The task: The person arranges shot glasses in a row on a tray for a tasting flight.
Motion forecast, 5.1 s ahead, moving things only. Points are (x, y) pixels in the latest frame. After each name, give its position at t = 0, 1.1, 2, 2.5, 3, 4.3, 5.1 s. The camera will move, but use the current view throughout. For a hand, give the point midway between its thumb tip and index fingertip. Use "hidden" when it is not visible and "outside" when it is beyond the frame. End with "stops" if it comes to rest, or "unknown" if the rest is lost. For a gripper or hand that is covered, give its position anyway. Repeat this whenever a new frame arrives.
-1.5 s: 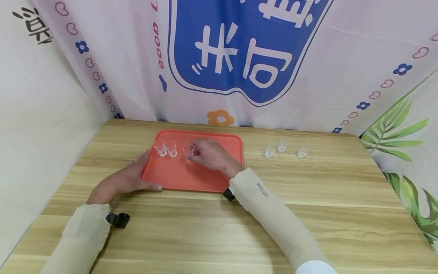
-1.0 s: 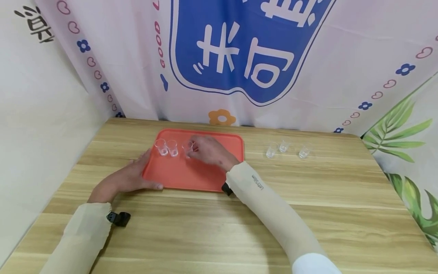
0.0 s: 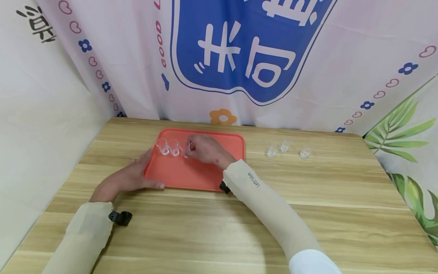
right hand: (180, 151) (181, 152) (214, 145) (243, 141) (260, 141) (266, 144) (266, 147)

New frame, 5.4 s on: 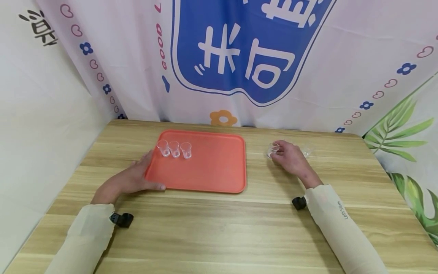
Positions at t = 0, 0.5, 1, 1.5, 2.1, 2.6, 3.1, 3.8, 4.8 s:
clear shot glass: (272, 151) (273, 151) (271, 151) (259, 146) (237, 144) (219, 146) (208, 148) (200, 150) (198, 151)
right hand: (266, 149) (266, 150) (263, 150) (250, 145) (227, 146) (211, 148) (199, 151) (192, 153) (190, 152)

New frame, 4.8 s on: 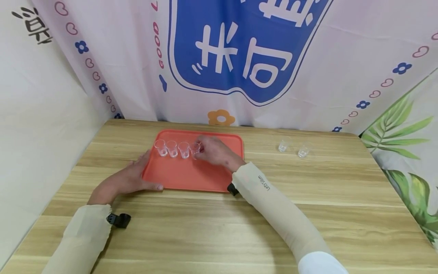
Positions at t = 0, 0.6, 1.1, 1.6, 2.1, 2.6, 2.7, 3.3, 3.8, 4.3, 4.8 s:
right hand: (188, 152) (188, 151) (191, 151) (206, 147) (232, 151) (261, 147) (267, 145) (292, 140) (298, 144) (298, 147) (297, 149)

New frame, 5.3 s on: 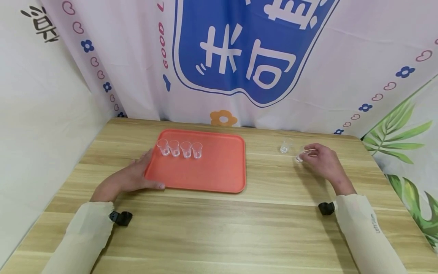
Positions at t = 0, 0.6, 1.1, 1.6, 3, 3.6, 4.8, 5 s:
clear shot glass: (302, 156) (292, 155) (279, 155) (265, 153) (225, 151) (214, 150) (210, 151) (210, 151)
right hand: (295, 152) (285, 152) (271, 152) (256, 151) (216, 150) (206, 150) (202, 153) (202, 153)

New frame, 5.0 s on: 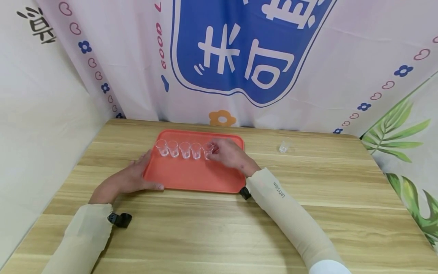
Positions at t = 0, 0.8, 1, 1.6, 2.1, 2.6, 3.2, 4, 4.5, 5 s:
right hand: (201, 154) (207, 150) (211, 149) (225, 150) (243, 145) (267, 135) (278, 135) (277, 139) (278, 144) (277, 146)

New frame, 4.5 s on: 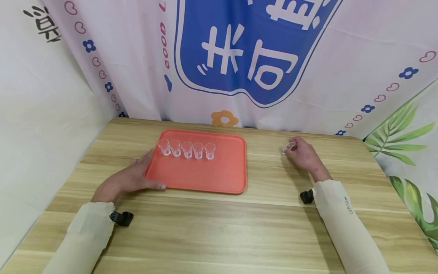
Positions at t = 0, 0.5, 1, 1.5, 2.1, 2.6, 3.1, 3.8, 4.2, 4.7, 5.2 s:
clear shot glass: (287, 147) (287, 148) (287, 147) (286, 147) (274, 147) (258, 145) (243, 146) (230, 149) (226, 150) (222, 151) (222, 151)
right hand: (281, 145) (279, 147) (279, 147) (278, 146) (267, 148) (249, 148) (235, 149) (222, 153) (218, 153) stops

